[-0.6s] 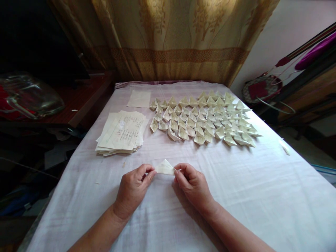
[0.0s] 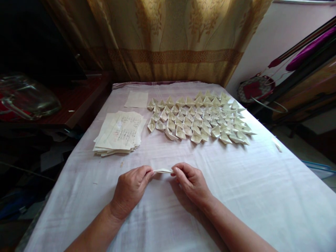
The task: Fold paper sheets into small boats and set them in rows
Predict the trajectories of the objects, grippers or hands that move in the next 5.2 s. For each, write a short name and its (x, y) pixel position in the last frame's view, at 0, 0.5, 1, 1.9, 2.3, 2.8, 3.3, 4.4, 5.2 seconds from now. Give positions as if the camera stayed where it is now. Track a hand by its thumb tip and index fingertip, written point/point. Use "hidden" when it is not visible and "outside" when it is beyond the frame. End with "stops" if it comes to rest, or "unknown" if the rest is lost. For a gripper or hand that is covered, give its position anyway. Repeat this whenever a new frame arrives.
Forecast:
left hand: (153, 172)/(153, 174) (152, 172)/(153, 174) (152, 171)/(156, 172) (146, 184)/(153, 174) (152, 178)/(154, 175) (154, 174)/(156, 170) (154, 177)/(153, 176) (154, 171)/(152, 172) (152, 167)/(152, 167)
right hand: (174, 169)/(172, 175) (175, 172)/(171, 178) (173, 168)/(171, 170) (175, 176)/(171, 168) (180, 169)/(174, 162) (172, 171)/(172, 170) (172, 174)/(170, 172) (173, 169)/(175, 165) (173, 171)/(169, 171)

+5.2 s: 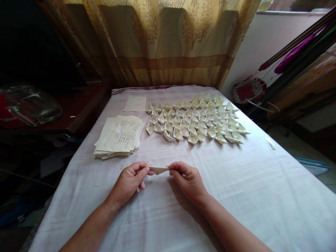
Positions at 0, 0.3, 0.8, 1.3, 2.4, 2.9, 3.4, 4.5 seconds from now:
partly folded paper boat: (159, 170) (160, 167) (161, 167) (158, 167) (149, 164) (150, 165) (151, 170) (150, 172)
left hand: (151, 167)/(151, 168) (154, 170)/(152, 170) (153, 174)/(154, 172) (152, 174)/(152, 166) (150, 169)/(154, 167) (151, 172)/(153, 166) (153, 170)/(154, 170) (150, 168)/(152, 174)
right hand: (171, 170)/(168, 170) (171, 169)/(167, 168) (172, 169)/(168, 167) (171, 170)/(165, 167) (159, 178)/(146, 169) (160, 166)/(157, 161) (153, 171)/(155, 173) (155, 174)/(154, 176)

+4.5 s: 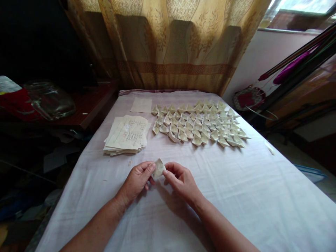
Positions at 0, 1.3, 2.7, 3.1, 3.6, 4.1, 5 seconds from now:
partly folded paper boat: (158, 169) (162, 170) (160, 172) (160, 174) (161, 174) (161, 177) (163, 181)
left hand: (159, 164)/(159, 171) (163, 177)/(162, 162) (164, 174)/(162, 172) (163, 177)/(162, 172) (163, 176)/(161, 174) (163, 177)/(159, 175) (165, 175)/(160, 179)

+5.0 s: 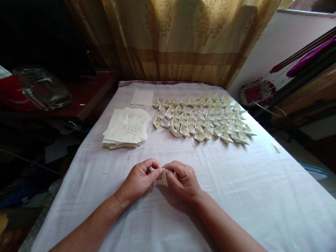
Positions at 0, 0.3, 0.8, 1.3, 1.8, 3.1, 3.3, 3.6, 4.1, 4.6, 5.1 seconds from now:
partly folded paper boat: (162, 176) (163, 177) (162, 177) (160, 168) (166, 163) (165, 163) (166, 164) (166, 165) (165, 164) (164, 163) (167, 165)
left hand: (165, 170)/(159, 174) (163, 170)/(159, 174) (164, 170)/(161, 175) (164, 169)/(162, 166) (161, 172)/(167, 166) (159, 175)/(161, 163) (163, 175)/(167, 162) (161, 173)/(167, 160) (154, 179)/(162, 165) (157, 168)/(161, 163) (164, 169)/(170, 162)
right hand: (168, 170)/(161, 174) (165, 169)/(163, 174) (168, 169)/(166, 175) (166, 166)/(163, 165) (172, 161)/(172, 162) (170, 182)/(164, 168) (169, 181)/(163, 166) (169, 186)/(163, 167) (170, 190)/(162, 172) (169, 189)/(162, 172) (177, 170)/(171, 161)

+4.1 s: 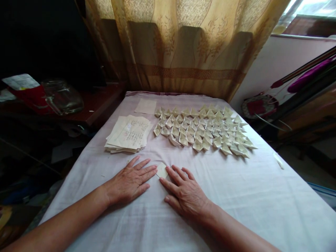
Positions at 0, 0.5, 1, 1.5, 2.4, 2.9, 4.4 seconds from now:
left hand: (149, 186)/(158, 172) (153, 175)/(158, 169) (160, 176)/(166, 170) (163, 178)/(166, 171) (160, 173)/(159, 174) (157, 170)/(155, 172) (155, 167)/(155, 168)
right hand: (164, 199)/(158, 179) (163, 197)/(158, 179) (173, 179)/(168, 169) (173, 177)/(168, 169) (166, 173)/(165, 172) (168, 170)/(169, 172) (164, 168)/(163, 169)

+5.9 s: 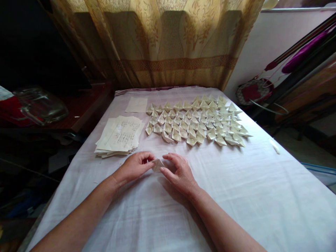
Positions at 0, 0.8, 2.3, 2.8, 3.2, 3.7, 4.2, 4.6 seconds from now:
partly folded paper boat: (158, 166) (158, 175) (159, 173) (160, 173) (160, 173) (158, 172) (160, 170) (161, 171)
left hand: (156, 164)/(155, 166) (154, 178)/(155, 179) (155, 172)/(152, 175) (155, 174)/(152, 175) (156, 173)/(153, 175) (154, 173)/(153, 174) (151, 172)/(155, 170) (158, 170)/(157, 170)
right hand: (163, 168)/(162, 158) (161, 179)/(158, 179) (164, 172)/(167, 179) (164, 172)/(167, 179) (164, 172)/(163, 174) (159, 173)/(162, 175) (166, 172)/(164, 172) (165, 172)/(164, 173)

